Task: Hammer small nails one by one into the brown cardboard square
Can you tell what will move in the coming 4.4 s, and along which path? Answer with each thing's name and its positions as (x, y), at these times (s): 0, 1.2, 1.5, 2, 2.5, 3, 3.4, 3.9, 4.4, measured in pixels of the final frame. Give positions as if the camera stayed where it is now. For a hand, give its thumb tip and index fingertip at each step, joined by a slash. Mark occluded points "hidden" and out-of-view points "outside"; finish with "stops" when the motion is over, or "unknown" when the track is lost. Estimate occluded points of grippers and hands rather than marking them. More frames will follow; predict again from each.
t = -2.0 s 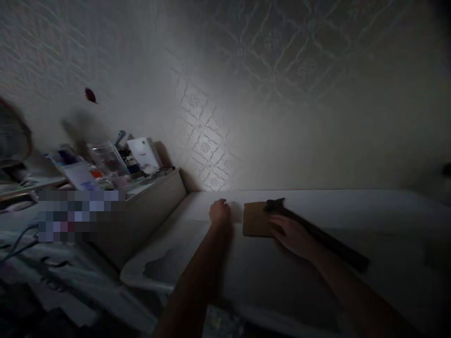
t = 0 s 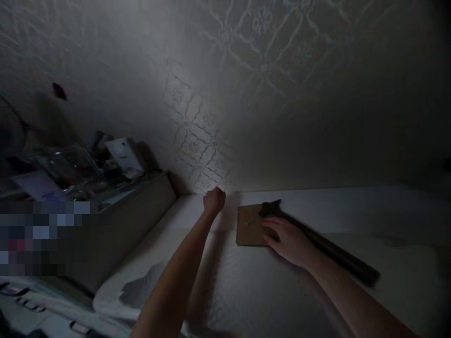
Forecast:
dark long-handled hammer: (314, 239) (314, 239) (314, 239) (314, 239) (313, 237) (314, 234) (303, 226) stops
left hand: (224, 194)/(222, 195) (250, 214)/(247, 220) (252, 218)/(250, 221) (253, 221)/(250, 223) (253, 223)/(251, 225) (248, 212)/(248, 220) (238, 200)/(250, 211) unknown
right hand: (265, 235)/(260, 226) (267, 233)/(262, 226) (267, 233)/(262, 225) (267, 234)/(261, 226) (278, 221)/(274, 215) (291, 223)/(293, 222) (286, 219)/(281, 212) (283, 221)/(277, 214) (282, 221)/(277, 214)

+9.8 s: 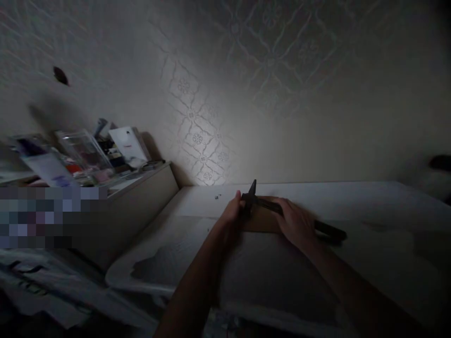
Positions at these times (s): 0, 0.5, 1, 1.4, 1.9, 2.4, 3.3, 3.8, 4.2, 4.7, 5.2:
dark long-handled hammer: (293, 215) (298, 215) (298, 215) (298, 214) (297, 215) (296, 215) (291, 215) (297, 213) (320, 216) (333, 222) (334, 224)
right hand: (277, 211)/(272, 204) (282, 210)/(278, 203) (281, 211)/(276, 203) (281, 211)/(276, 203) (281, 211)/(276, 203) (281, 211)/(276, 204) (277, 213)/(272, 205) (278, 210)/(274, 203) (300, 206)/(301, 202) (311, 208)/(315, 208) (312, 210)/(314, 210)

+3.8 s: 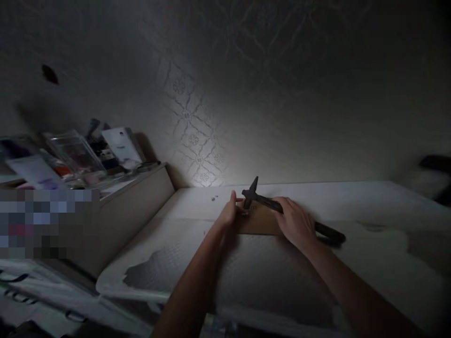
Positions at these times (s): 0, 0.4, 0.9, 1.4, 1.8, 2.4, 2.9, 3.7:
dark long-handled hammer: (293, 214) (316, 217) (329, 223) (330, 225) stops
left hand: (235, 190)/(249, 203) (247, 206)/(245, 202) (238, 204)/(239, 203) (229, 209)/(223, 205) (228, 205)/(220, 200) (227, 204)/(219, 199) (218, 206)/(218, 204) (214, 207)/(214, 208)
right hand: (275, 211)/(271, 204) (296, 207)/(297, 203) (308, 209)/(311, 209) (308, 211)/(311, 211) (308, 211)/(312, 211) (301, 206)/(300, 200) (291, 209)/(287, 205) (289, 210)/(284, 208)

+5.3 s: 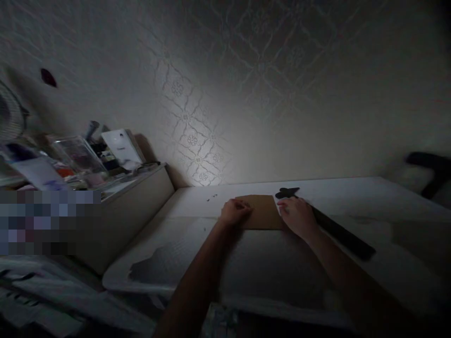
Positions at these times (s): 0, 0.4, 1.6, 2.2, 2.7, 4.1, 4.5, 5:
dark long-handled hammer: (321, 220) (321, 219) (293, 211) stops
right hand: (283, 208)/(279, 206) (301, 207)/(303, 201) (278, 207)/(273, 199) stops

